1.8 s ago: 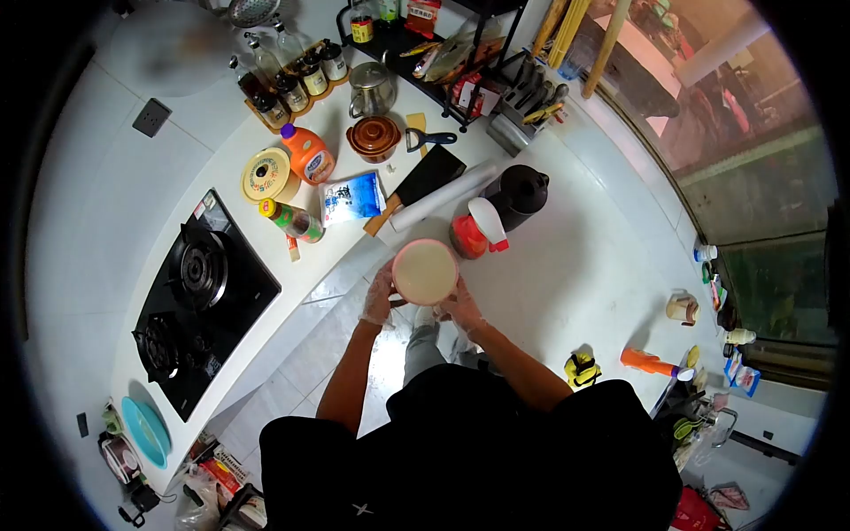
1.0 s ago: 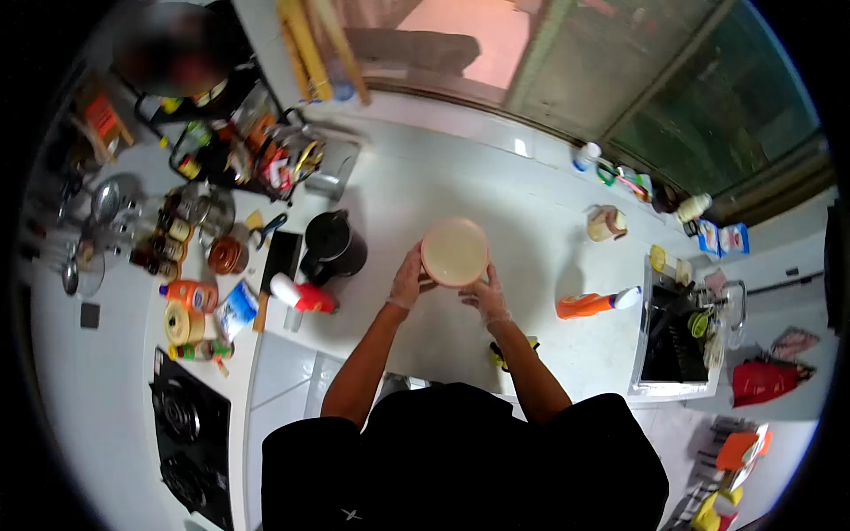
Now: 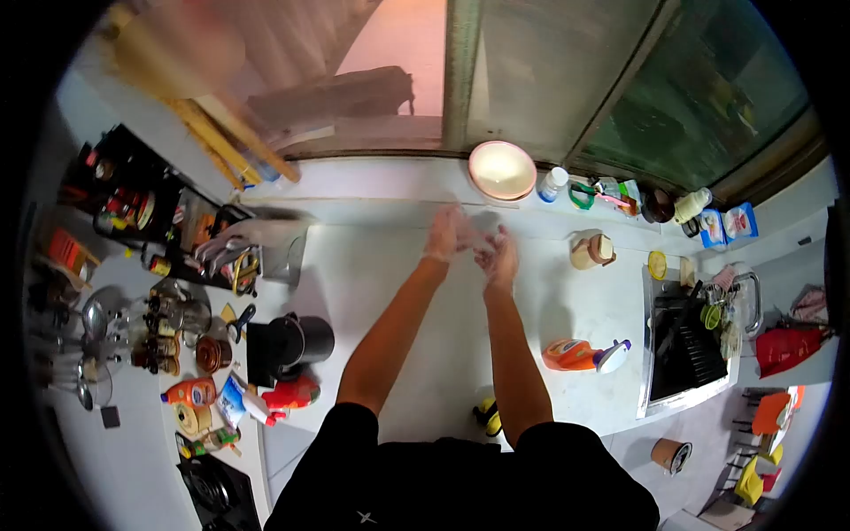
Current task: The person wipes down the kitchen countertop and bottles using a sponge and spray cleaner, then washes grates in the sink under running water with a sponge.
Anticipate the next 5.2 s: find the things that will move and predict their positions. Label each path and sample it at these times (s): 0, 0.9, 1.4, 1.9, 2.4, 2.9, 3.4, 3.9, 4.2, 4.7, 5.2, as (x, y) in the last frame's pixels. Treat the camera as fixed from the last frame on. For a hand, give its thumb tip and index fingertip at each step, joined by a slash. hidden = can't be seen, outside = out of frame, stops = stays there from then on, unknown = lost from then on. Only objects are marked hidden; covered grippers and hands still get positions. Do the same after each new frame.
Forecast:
blue and white packet: (232, 400) (232, 400) (232, 400) (232, 400) (229, 400) (234, 424) (223, 427) (217, 458) (270, 461) (385, 384) (424, 189)
sauce bottle with yellow cap and green label: (212, 441) (212, 441) (212, 441) (212, 441) (212, 441) (212, 441) (212, 441) (214, 444) (257, 460) (339, 408) (358, 313)
left hand: (453, 209)/(461, 209) (307, 458)/(310, 452) (272, 429)/(276, 423) (237, 411)/(239, 412) (237, 404)/(237, 408) (240, 432)/(242, 443) (227, 449)/(213, 458) (226, 440)/(214, 442) (274, 469)/(254, 457) (365, 429)/(333, 406) (393, 338)/(364, 316)
right hand: (501, 234)/(496, 226) (323, 442)/(322, 436) (293, 445)/(293, 438) (270, 447)/(272, 441) (277, 446)/(279, 439) (241, 428)/(254, 431) (219, 428)/(229, 432) (216, 461)/(233, 469) (274, 471)/(293, 476) (378, 394)/(390, 404) (415, 168)/(407, 190)

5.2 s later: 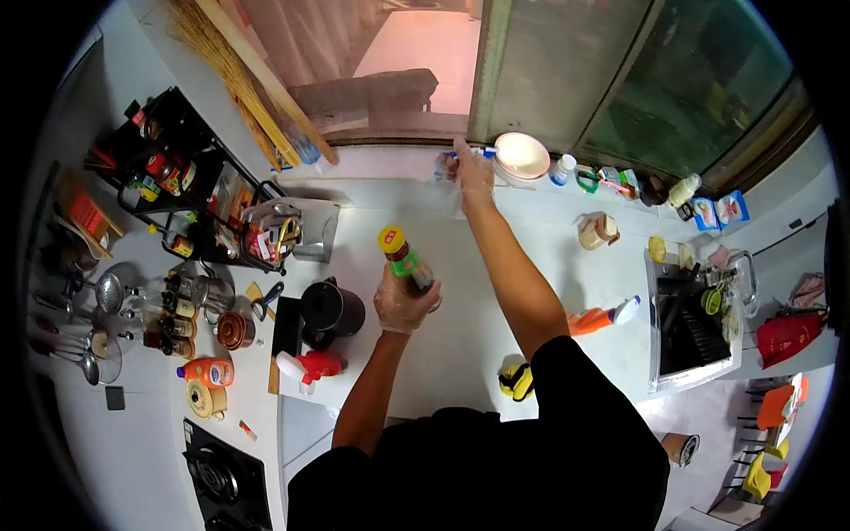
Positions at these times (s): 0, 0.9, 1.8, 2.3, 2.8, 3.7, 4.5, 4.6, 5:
blue and white packet: (465, 161) (468, 136) stops
sauce bottle with yellow cap and green label: (406, 263) (433, 121) (434, 134) stops
small red and white lighter: (247, 430) (247, 430) (247, 430) (247, 430) (244, 425) (250, 371) (270, 344) (297, 344) (351, 334)
left hand: (439, 284)/(413, 266) (453, 143)/(425, 127) (307, 403)/(301, 395) (239, 435)/(235, 439) (246, 428)/(248, 430) (248, 368)/(251, 362) (262, 302)/(263, 296) (265, 296)/(267, 291) (263, 305)/(271, 297)
right hand: (459, 142)/(451, 160) (459, 244)/(459, 243) (349, 397)/(352, 396) (271, 424)/(273, 420) (247, 429)/(251, 424) (241, 381)/(248, 379) (253, 358)/(259, 351) (278, 357)/(284, 350) (333, 346)/(339, 343)

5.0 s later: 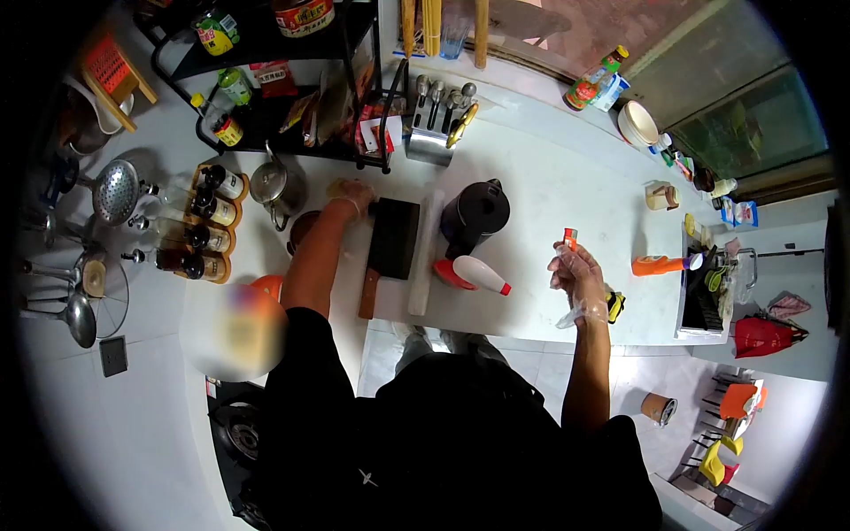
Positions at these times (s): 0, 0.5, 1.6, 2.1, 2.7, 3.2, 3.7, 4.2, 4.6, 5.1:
small red and white lighter: (570, 239) (541, 222) (543, 226) (557, 140) (566, 90) (566, 90) hidden hidden hidden hidden
black-handled peeler with yellow scraper: (356, 194) (358, 192) (348, 189) (482, 149) (537, 76) (535, 80) (525, 83) stops
yellow and black cleaning cloth: (614, 305) (614, 305) (614, 305) (614, 305) (614, 305) (614, 305) (614, 305) (610, 304) (609, 281) (551, 315)
left hand: (356, 207)/(367, 198) (365, 203)/(362, 203) (353, 192)/(351, 190) (486, 164)/(482, 140) (538, 77)/(532, 73) (547, 91)/(543, 80) (626, 208)/(621, 204) (574, 285)/(573, 284) (525, 320)/(524, 319) (509, 356)/(509, 354)
right hand: (565, 248)/(557, 247) (538, 229)/(531, 230) (540, 232)/(535, 232) (559, 147)/(555, 149) (578, 118)/(573, 116) (580, 189)/(572, 186) (607, 238)/(604, 234) (609, 312)/(627, 299) (609, 275)/(618, 275) (548, 329)/(557, 312)

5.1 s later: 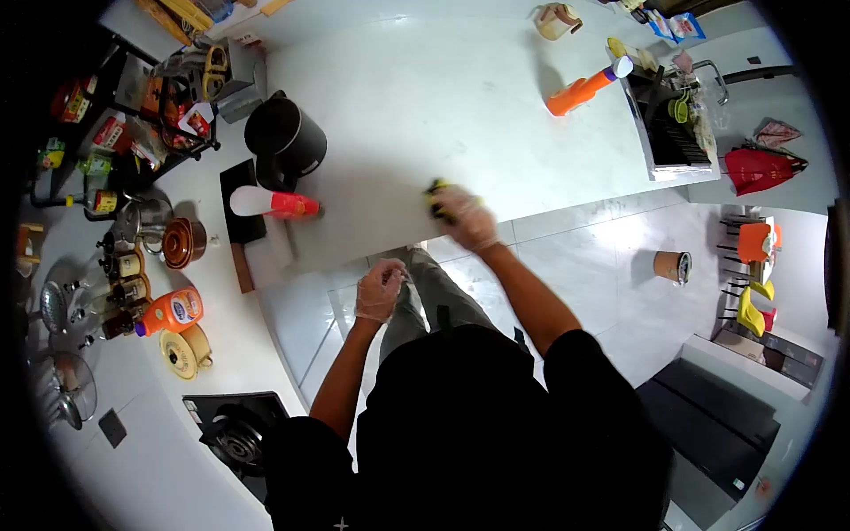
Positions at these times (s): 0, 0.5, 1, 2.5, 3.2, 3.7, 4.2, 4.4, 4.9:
yellow and black cleaning cloth: (445, 200) (390, 208) (508, 136) (524, 180) (584, 177) (614, 168) (596, 49) (601, 89) (629, 104)
left hand: (397, 272)/(399, 269) (393, 288)/(394, 285) (389, 308)/(389, 304) (446, 264)/(448, 257) (590, 240)/(578, 234) (605, 168)/(602, 162) (609, 160)/(607, 155) (619, 152)/(616, 149) (658, 162)/(655, 157)
right hand: (442, 220)/(438, 193) (390, 223)/(385, 207) (495, 143)/(506, 132) (524, 193)/(524, 179) (591, 188)/(588, 179) (616, 177)/(615, 166) (590, 49)/(592, 44) (603, 100)/(599, 91) (630, 120)/(626, 108)

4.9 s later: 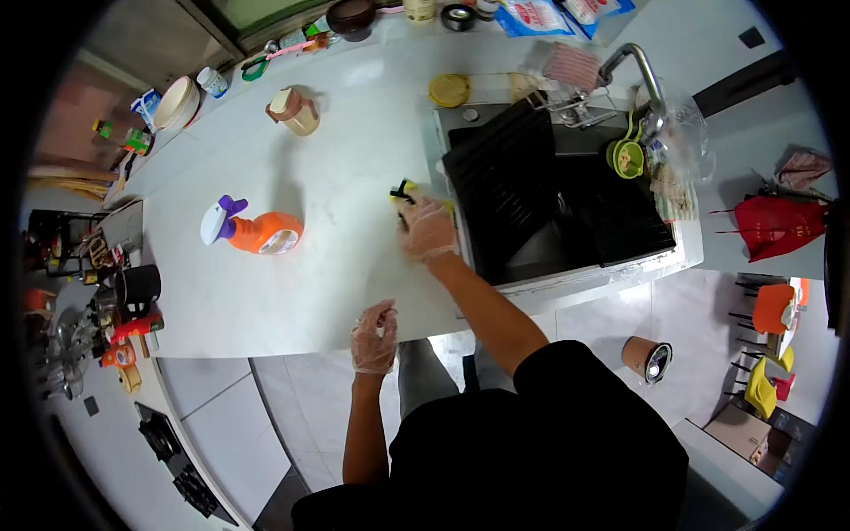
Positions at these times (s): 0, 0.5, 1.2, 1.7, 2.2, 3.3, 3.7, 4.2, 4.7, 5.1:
yellow and black cleaning cloth: (412, 199) (481, 291) (408, 257) stops
black slatted grate: (502, 179) (502, 179) (502, 179) (502, 179) (519, 186) (547, 199) (546, 199) (545, 205) (539, 193) (536, 193)
chrome faucet: (645, 72) (645, 72) (645, 72) (641, 88) stops
left hand: (392, 316)/(390, 306) (483, 322)/(470, 303) (414, 286)/(396, 256) (569, 231)/(566, 210) (505, 154)/(480, 124) (580, 221)/(554, 212) (575, 211)/(540, 197) (572, 217)/(547, 198) (567, 198)/(527, 177) (566, 202)/(520, 188)
right hand: (403, 229)/(398, 209) (486, 310)/(488, 281) (566, 249)/(559, 234) (607, 153)/(608, 134) (592, 164)/(586, 163) (632, 158)/(604, 160) (631, 176)/(606, 179) (635, 166)/(610, 164) (625, 179)/(606, 179) (631, 200)/(621, 206)

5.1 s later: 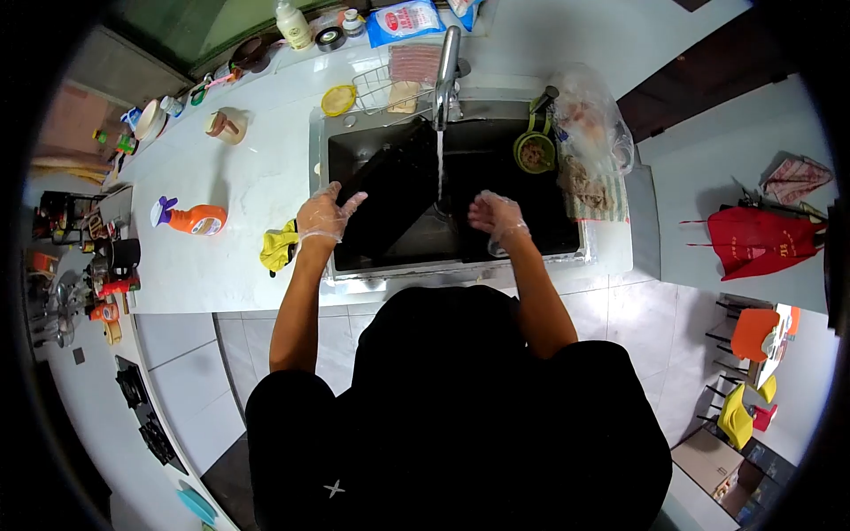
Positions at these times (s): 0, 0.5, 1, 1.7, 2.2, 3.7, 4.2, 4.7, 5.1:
black slatted grate: (389, 189) (377, 179) (386, 206) (386, 204) (383, 203) (422, 221) (431, 226) stops
black slatted grate: (525, 202) (525, 202) (525, 202) (488, 188) (491, 173) (397, 160) (405, 152) (513, 166) (490, 171)
left hand: (366, 196)/(334, 186) (338, 169)/(315, 162) (343, 205)/(330, 208) (346, 223)/(329, 222) (342, 222)/(329, 232) (395, 234)/(383, 229) (414, 176)/(388, 144) (439, 161)/(428, 146) (412, 193)/(403, 171)
right hand: (485, 193)/(477, 199) (516, 254)/(505, 262) (506, 250)/(497, 261) (486, 219)/(495, 205) (466, 188)/(481, 178) (474, 195)/(487, 202) (472, 182)/(478, 189) (494, 182)/(495, 187) (472, 184)/(473, 188)

